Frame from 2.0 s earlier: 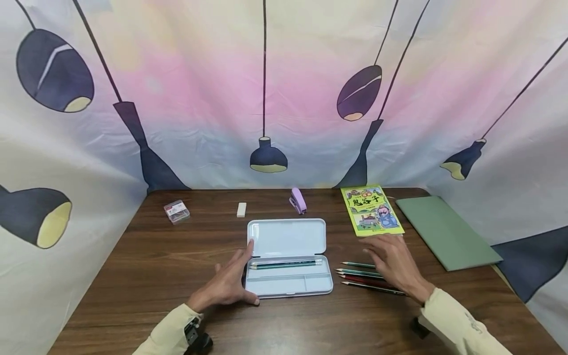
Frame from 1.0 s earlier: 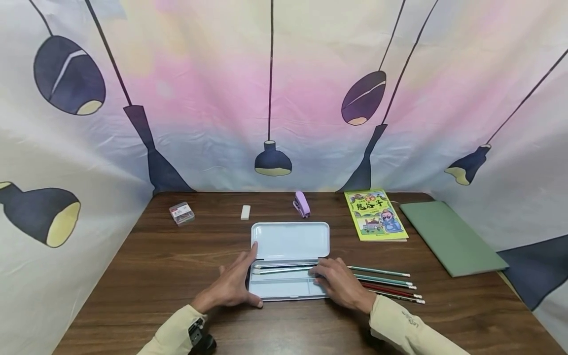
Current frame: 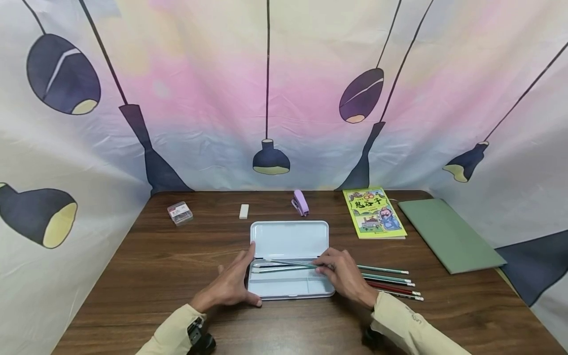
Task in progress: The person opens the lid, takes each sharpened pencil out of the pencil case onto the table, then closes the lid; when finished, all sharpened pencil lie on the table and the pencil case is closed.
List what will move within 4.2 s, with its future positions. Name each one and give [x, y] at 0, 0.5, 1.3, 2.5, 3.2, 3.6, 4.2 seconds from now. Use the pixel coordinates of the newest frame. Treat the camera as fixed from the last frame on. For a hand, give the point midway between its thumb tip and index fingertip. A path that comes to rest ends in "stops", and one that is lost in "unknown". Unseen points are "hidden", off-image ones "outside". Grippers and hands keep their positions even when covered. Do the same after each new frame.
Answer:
green pencil: [292, 269] [328, 248] [386, 257] [378, 288] hidden hidden [380, 291]
green pencil: [286, 266] [286, 266] [286, 266] [286, 266] [286, 266] [289, 268] [294, 278]
right hand: [307, 269] [336, 256] [396, 270] [390, 288] [321, 264] [303, 272] [304, 279]

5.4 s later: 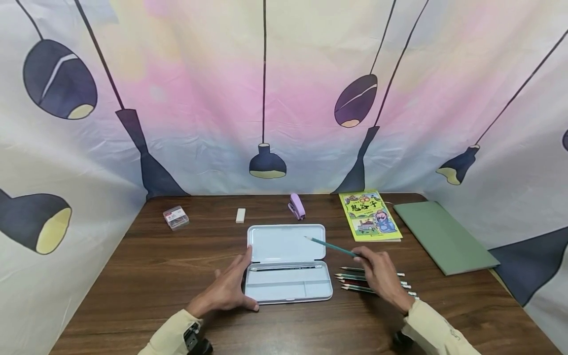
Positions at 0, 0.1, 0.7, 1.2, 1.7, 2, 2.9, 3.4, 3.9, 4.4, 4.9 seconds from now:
green pencil: [337, 248] [347, 250] [378, 259] [383, 294] [383, 302] [390, 306] stops
dark striped pencil: [286, 268] [286, 268] [286, 268] [286, 268] [286, 268] [286, 268] [286, 276] [291, 281] [292, 280] [293, 262] [326, 255]
right hand: [347, 258] [356, 259] [389, 270] [400, 298] [396, 300] [376, 283] [301, 280] [304, 282] [303, 281] [311, 265] [339, 261]

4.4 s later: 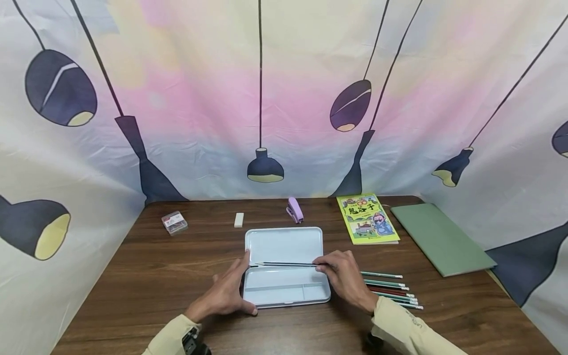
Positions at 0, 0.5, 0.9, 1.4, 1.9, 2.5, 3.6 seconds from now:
pale blue hinged pencil case: [286, 268] [286, 268] [286, 268] [286, 268] [286, 268] [286, 268] [284, 283]
dark striped pencil: [291, 264] [323, 257] [351, 257] [378, 278] [376, 302] stops
right hand: [309, 267] [337, 263] [364, 263] [392, 284] [394, 310] [351, 264] [299, 280]

